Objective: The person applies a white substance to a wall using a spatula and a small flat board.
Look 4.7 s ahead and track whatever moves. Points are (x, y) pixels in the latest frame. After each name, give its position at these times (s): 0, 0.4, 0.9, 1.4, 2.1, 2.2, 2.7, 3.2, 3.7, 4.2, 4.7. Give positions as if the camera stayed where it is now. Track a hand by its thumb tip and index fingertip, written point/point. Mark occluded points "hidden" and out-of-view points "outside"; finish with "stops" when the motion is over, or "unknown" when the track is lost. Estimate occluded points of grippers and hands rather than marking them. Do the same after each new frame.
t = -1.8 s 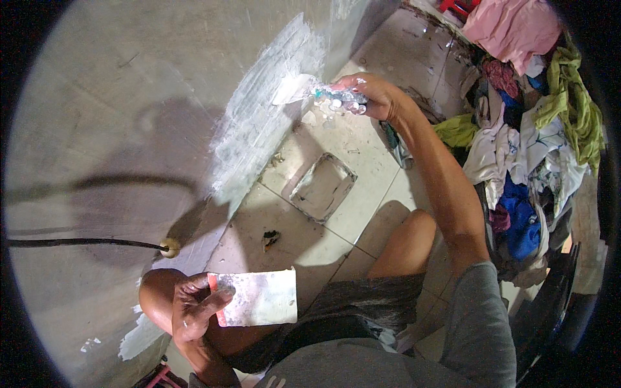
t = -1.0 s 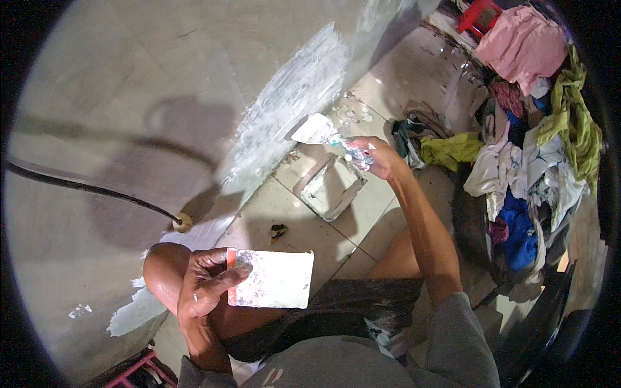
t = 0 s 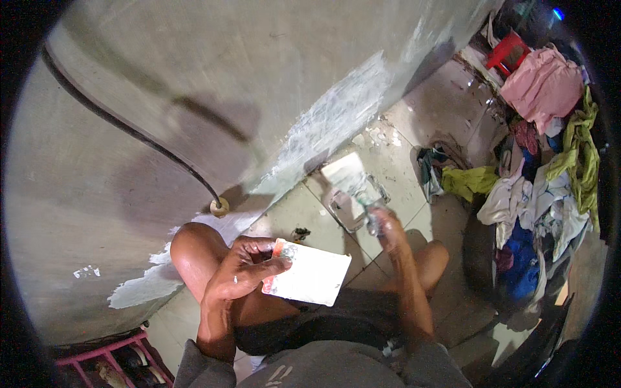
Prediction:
putty knife with teal handle: (355, 189) (345, 183) (344, 173) (338, 155) (352, 167) (352, 175) (340, 162) (348, 131) (354, 189) (368, 198) (371, 195)
flat white scraper board with orange edge: (307, 274) (306, 275) (304, 278) (303, 281) (305, 284) (304, 284) (301, 281) (302, 280) (298, 282) (303, 253) (310, 221)
right hand: (374, 210)/(367, 208) (361, 197)/(356, 197) (362, 181)/(356, 182) (353, 153)/(351, 157) (373, 180)/(367, 181) (365, 186)/(362, 187) (350, 169)/(349, 175) (367, 139)/(361, 142) (365, 201)/(358, 198) (373, 218)/(365, 214) (371, 215)/(367, 207)

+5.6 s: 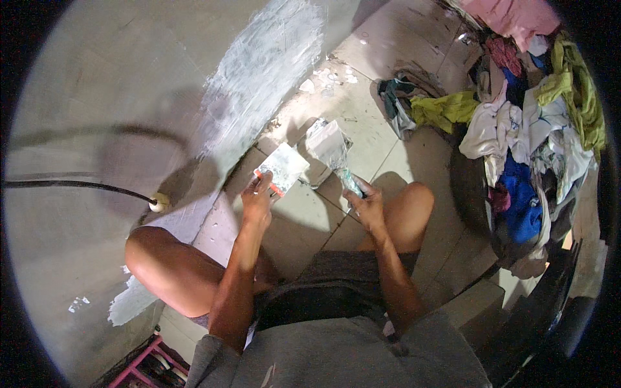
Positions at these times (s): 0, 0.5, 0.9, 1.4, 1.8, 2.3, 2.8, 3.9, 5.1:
putty knife with teal handle: (338, 162) (332, 166) (329, 172) (329, 174) (339, 169) (346, 171) (344, 172) (340, 174) (338, 176)
right hand: (344, 191)/(347, 176) (343, 195)/(343, 178) (342, 197)/(342, 181) (346, 198)/(344, 179) (352, 194)/(353, 184) (366, 188)/(349, 190) (367, 187)/(349, 191) (364, 188)/(348, 192) (361, 187)/(344, 191)

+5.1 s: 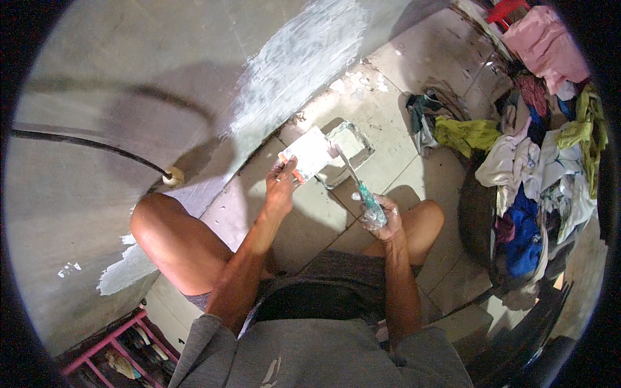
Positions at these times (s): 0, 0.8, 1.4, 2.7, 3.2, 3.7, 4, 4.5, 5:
putty knife with teal handle: (356, 180) (358, 177) (358, 167) (364, 163) (358, 169) (357, 171) (355, 174) (354, 175) (349, 179)
right hand: (377, 196)/(359, 196) (374, 193)/(360, 192) (360, 195)/(360, 189) (366, 190)/(378, 179) (363, 193)/(372, 180) (364, 196)/(371, 183) (368, 197)/(371, 182) (363, 203)/(368, 180) (363, 204)/(366, 181)

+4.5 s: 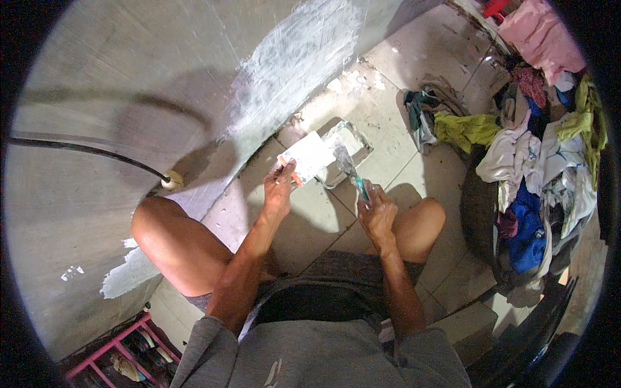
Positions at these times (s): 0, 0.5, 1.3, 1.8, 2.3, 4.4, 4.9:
putty knife with teal handle: (352, 175) (348, 178) (362, 169) (367, 170) (360, 173) (351, 171) (352, 169)
flat white scraper board with orange edge: (307, 158) (317, 157) (302, 155) (303, 154) (302, 154) (308, 141) (321, 163)
left hand: (292, 162)/(295, 162) (300, 159)/(302, 159) (287, 159)/(290, 160) (288, 159)/(291, 160) (287, 159)/(289, 157) (298, 160)/(295, 156) (318, 189)/(312, 184)
right hand: (363, 202)/(366, 179) (362, 203)/(365, 179) (367, 195)/(376, 182) (369, 196)/(378, 184) (369, 197)/(374, 185) (354, 186)/(369, 170) (327, 186)/(321, 182)

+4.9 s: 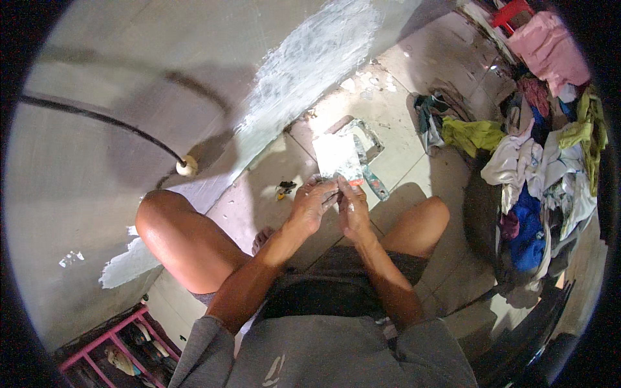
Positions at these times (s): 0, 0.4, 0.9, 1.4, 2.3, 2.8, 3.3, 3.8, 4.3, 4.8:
flat white scraper board with orange edge: (338, 158) (311, 149) (301, 129) (315, 135) (299, 121) (309, 131) (300, 120) (312, 136) (298, 123) (318, 137)
left hand: (334, 183)/(327, 178) (300, 265)/(302, 232) (300, 267)/(295, 243) (305, 266)/(297, 248) (306, 266)/(298, 250) (306, 264)/(297, 248) (308, 265)/(299, 249) (305, 264)/(296, 247) (303, 263)/(294, 248) (307, 265)/(300, 247)
right hand: (342, 181)/(336, 177) (317, 158)/(315, 157) (298, 125)/(299, 126) (320, 139)/(321, 140) (301, 120)/(302, 123) (308, 135)/(310, 134) (305, 125)/(306, 121) (314, 141)/(318, 144) (294, 120)/(296, 125) (320, 144)/(321, 147)

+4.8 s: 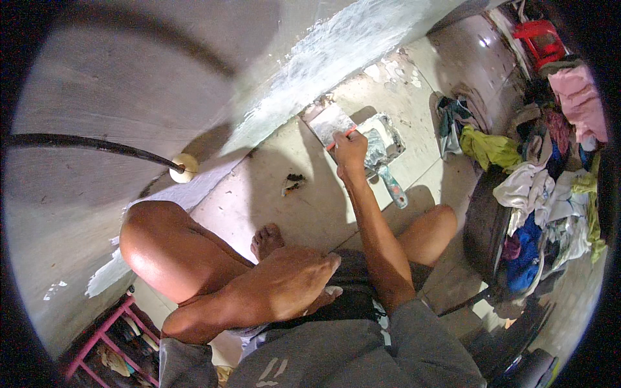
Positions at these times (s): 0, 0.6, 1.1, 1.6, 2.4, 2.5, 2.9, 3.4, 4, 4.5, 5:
flat white scraper board with orange edge: (332, 125) (321, 114) (319, 104) (330, 124) (313, 106) (318, 97) (342, 108) (333, 98) (335, 107) (316, 107) (312, 129)
right hand: (333, 133)/(334, 137) (323, 115)/(323, 115) (324, 107)/(324, 102) (337, 129)/(336, 130) (321, 109)/(320, 106) (336, 106)/(334, 103) (348, 110)/(352, 110) (336, 101)/(340, 99) (341, 113)/(341, 112) (322, 110)/(323, 107) (316, 135)/(315, 132)

